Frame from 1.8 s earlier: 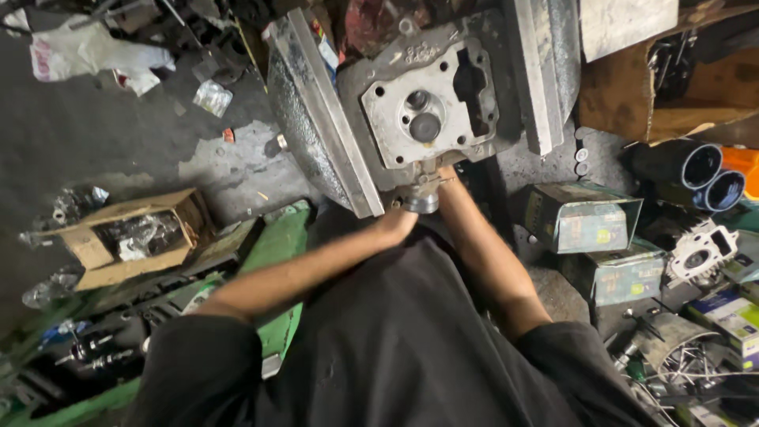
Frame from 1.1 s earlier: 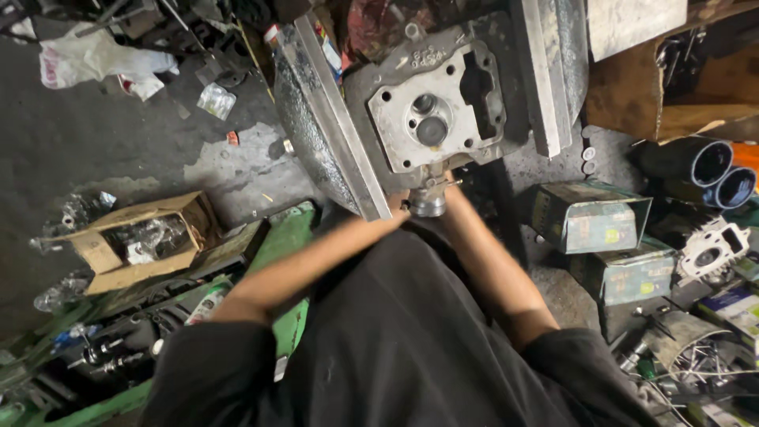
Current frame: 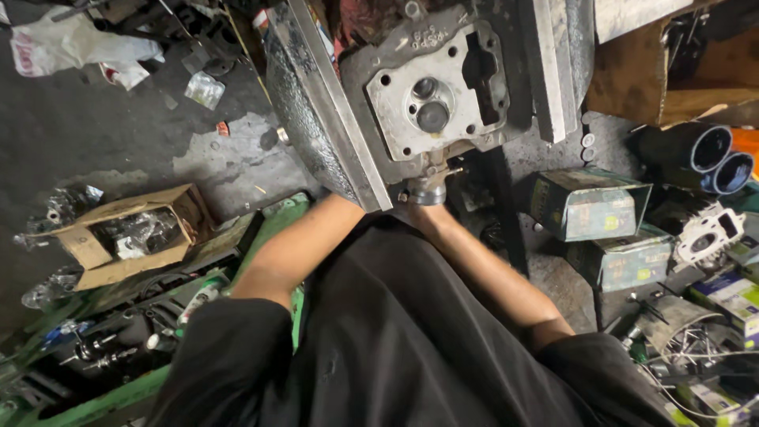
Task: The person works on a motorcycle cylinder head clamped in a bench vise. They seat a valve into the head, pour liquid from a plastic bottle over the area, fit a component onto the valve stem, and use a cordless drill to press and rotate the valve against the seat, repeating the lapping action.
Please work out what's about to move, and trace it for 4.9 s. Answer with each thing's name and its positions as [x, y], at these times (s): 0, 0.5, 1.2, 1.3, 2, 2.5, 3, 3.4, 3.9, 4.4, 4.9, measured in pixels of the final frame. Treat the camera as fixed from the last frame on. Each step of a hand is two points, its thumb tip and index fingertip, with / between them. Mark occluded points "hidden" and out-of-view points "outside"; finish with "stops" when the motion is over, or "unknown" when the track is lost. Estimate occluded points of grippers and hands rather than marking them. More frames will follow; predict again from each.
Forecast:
gray electric drill with red trigger: hidden hidden hidden hidden [593, 380] [593, 380] [593, 380] [593, 380] [596, 382] [593, 368] [606, 337]
yellow-handled screwdriver: hidden hidden hidden hidden [590, 358] [590, 358] [590, 358] [615, 377] [650, 407] stops
small wire brush drill bit: hidden hidden hidden hidden hidden hidden [641, 338] [641, 338] [632, 326] [670, 290] [605, 269]
engine valve with dark round head: [433, 116] [429, 113] [435, 97] [437, 93] [440, 65] [421, 60] hidden hidden hidden hidden hidden
left hand: [419, 155]/[417, 133] [421, 181]/[420, 157] [417, 133]/[412, 113] [417, 137]/[414, 116] [398, 145]/[404, 139] [348, 173]/[359, 169] [392, 197]/[395, 195] [539, 320]/[537, 319] [572, 341]/[571, 334] [630, 353]/[619, 337] [617, 323]/[610, 316]
right hand: [407, 150]/[400, 141] [412, 141]/[405, 131] [414, 135]/[408, 124] [414, 127]/[408, 117] [426, 105]/[422, 91] [422, 151]/[421, 140] [412, 249]/[410, 238] [587, 382]/[594, 373] [576, 376]/[621, 375] outside [664, 349]/[666, 360]

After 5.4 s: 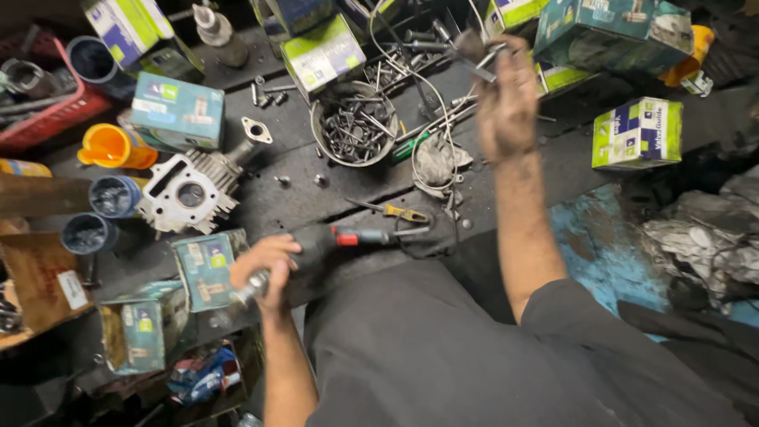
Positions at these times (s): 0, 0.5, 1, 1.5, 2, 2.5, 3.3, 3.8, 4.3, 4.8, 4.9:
gray electric drill with red trigger: [314, 247] [290, 238] [283, 248] [287, 249] [284, 255] [274, 249] [258, 229] [267, 242] [290, 242] [273, 246] [271, 243]
metal chuck key: [480, 64] [305, 220] [284, 232] [275, 236] [270, 243] [263, 234] [253, 220] [247, 217] [310, 201] [346, 158] [352, 151]
small wire brush drill bit: [241, 297] [235, 249] [246, 260] [243, 265] [240, 274] [237, 261] [227, 234] [226, 251] [229, 260] [221, 261] [237, 247]
left hand: [280, 261]/[283, 265] [271, 248]/[258, 225] [285, 248]/[261, 232] [283, 248]/[265, 234] [284, 252]/[257, 238] [267, 254]/[250, 232] [261, 236]/[241, 215] [238, 264]/[230, 221] [267, 271]/[216, 240] [278, 243]/[238, 230] [274, 247]/[247, 225]
right hand: [497, 56]/[483, 49] [309, 224]/[304, 214] [280, 234]/[287, 226] [272, 243]/[280, 234] [272, 247]/[279, 235] [249, 247]/[259, 236] [234, 222]/[251, 216] [266, 238]/[248, 218] [302, 201]/[288, 200] [244, 272]/[226, 248] [240, 253]/[229, 232]

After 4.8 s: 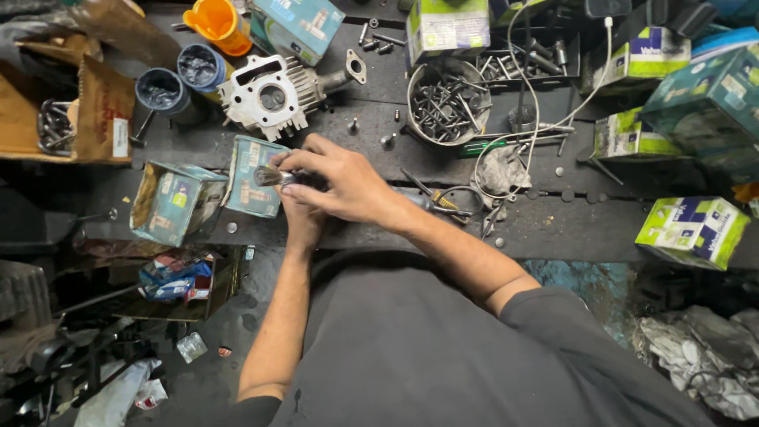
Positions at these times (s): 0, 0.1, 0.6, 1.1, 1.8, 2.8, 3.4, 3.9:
gray electric drill with red trigger: [318, 184] [318, 180] [351, 186] [350, 189] [348, 183] [301, 235] [348, 309] [326, 327]
metal chuck key: [425, 133] [433, 128] [472, 109] [431, 128] [397, 167] hidden hidden hidden
small wire brush drill bit: [268, 176] [295, 166] [430, 116] [430, 116] [430, 116] [430, 116] hidden hidden
left hand: [325, 182]/[292, 154] [320, 185]/[303, 153] [305, 189]/[316, 156] [288, 202]/[305, 158] [350, 188]/[313, 157] [251, 234]/[239, 225] [257, 297]/[288, 292] [267, 349]/[289, 330]
right hand: [296, 191]/[290, 162] [303, 172]/[301, 148] [456, 117]/[466, 87] [424, 140]/[419, 116] [403, 164]/[396, 158] [506, 206]/[502, 194] [392, 249]/[394, 225] [359, 298]/[332, 325]

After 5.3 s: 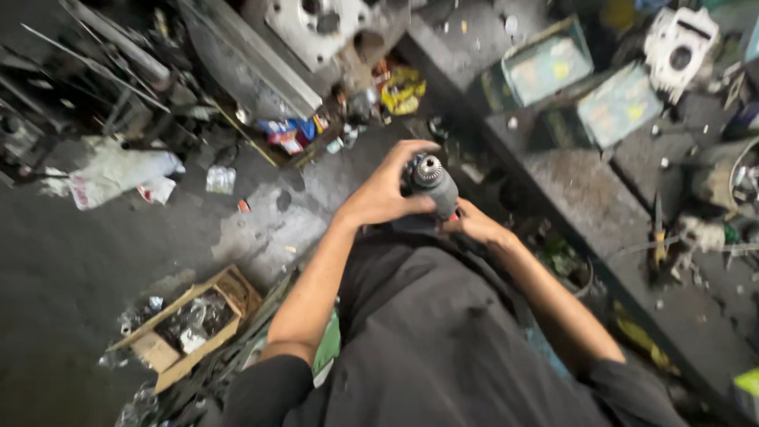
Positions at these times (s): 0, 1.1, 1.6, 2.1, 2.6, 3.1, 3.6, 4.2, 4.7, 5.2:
gray electric drill with red trigger: [436, 192] [412, 148] [419, 154] [410, 151] [410, 149] [406, 139] [406, 145] [406, 149] stops
metal chuck key: hidden [370, 105] [373, 126] [363, 121] [377, 116] hidden hidden hidden [371, 124] [376, 123]
left hand: [429, 188]/[422, 149] [380, 117]/[378, 113] [389, 117]/[388, 114] [378, 113]/[379, 109] [382, 112]/[381, 101] [374, 97]/[371, 94] [370, 105]/[369, 96] [378, 106]/[379, 97] [403, 111]/[399, 120] [405, 111]/[402, 123]
right hand: [440, 228]/[431, 210] [427, 182]/[428, 173] [429, 179]/[425, 171] [413, 176]/[419, 179] [416, 175]/[423, 182] [406, 164]/[401, 172] [411, 171]/[403, 168] [411, 175]/[401, 172] [413, 178]/[406, 175] [413, 177]/[406, 176]

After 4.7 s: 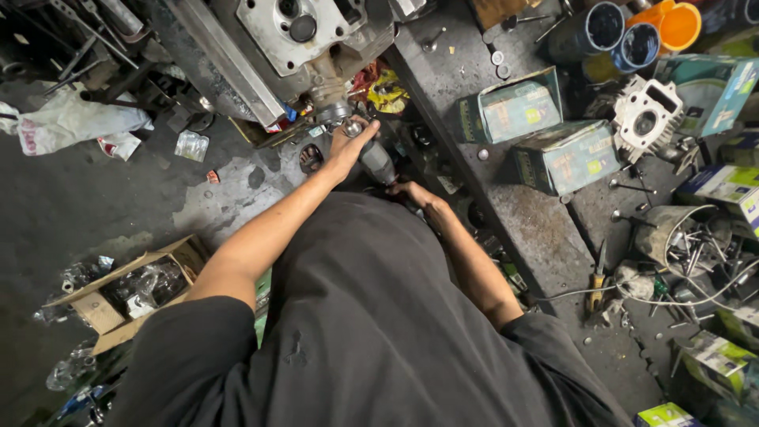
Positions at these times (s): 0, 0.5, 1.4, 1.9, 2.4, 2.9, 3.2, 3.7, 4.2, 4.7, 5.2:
engine valve with dark round head: [302, 28] [302, 28] [306, 27] [307, 26] [308, 26] [307, 26] [307, 28] [309, 31] [316, 37] [313, 31] [303, 22]
left hand: [380, 121]/[376, 129] [383, 121]/[379, 132] [341, 79]/[347, 74] [335, 89]/[337, 83] [331, 92]/[333, 104] [335, 91]/[334, 99] [339, 91]/[336, 97] [340, 104]/[335, 98] [340, 105]/[344, 96] [342, 108]/[341, 98] [339, 96]/[337, 83]

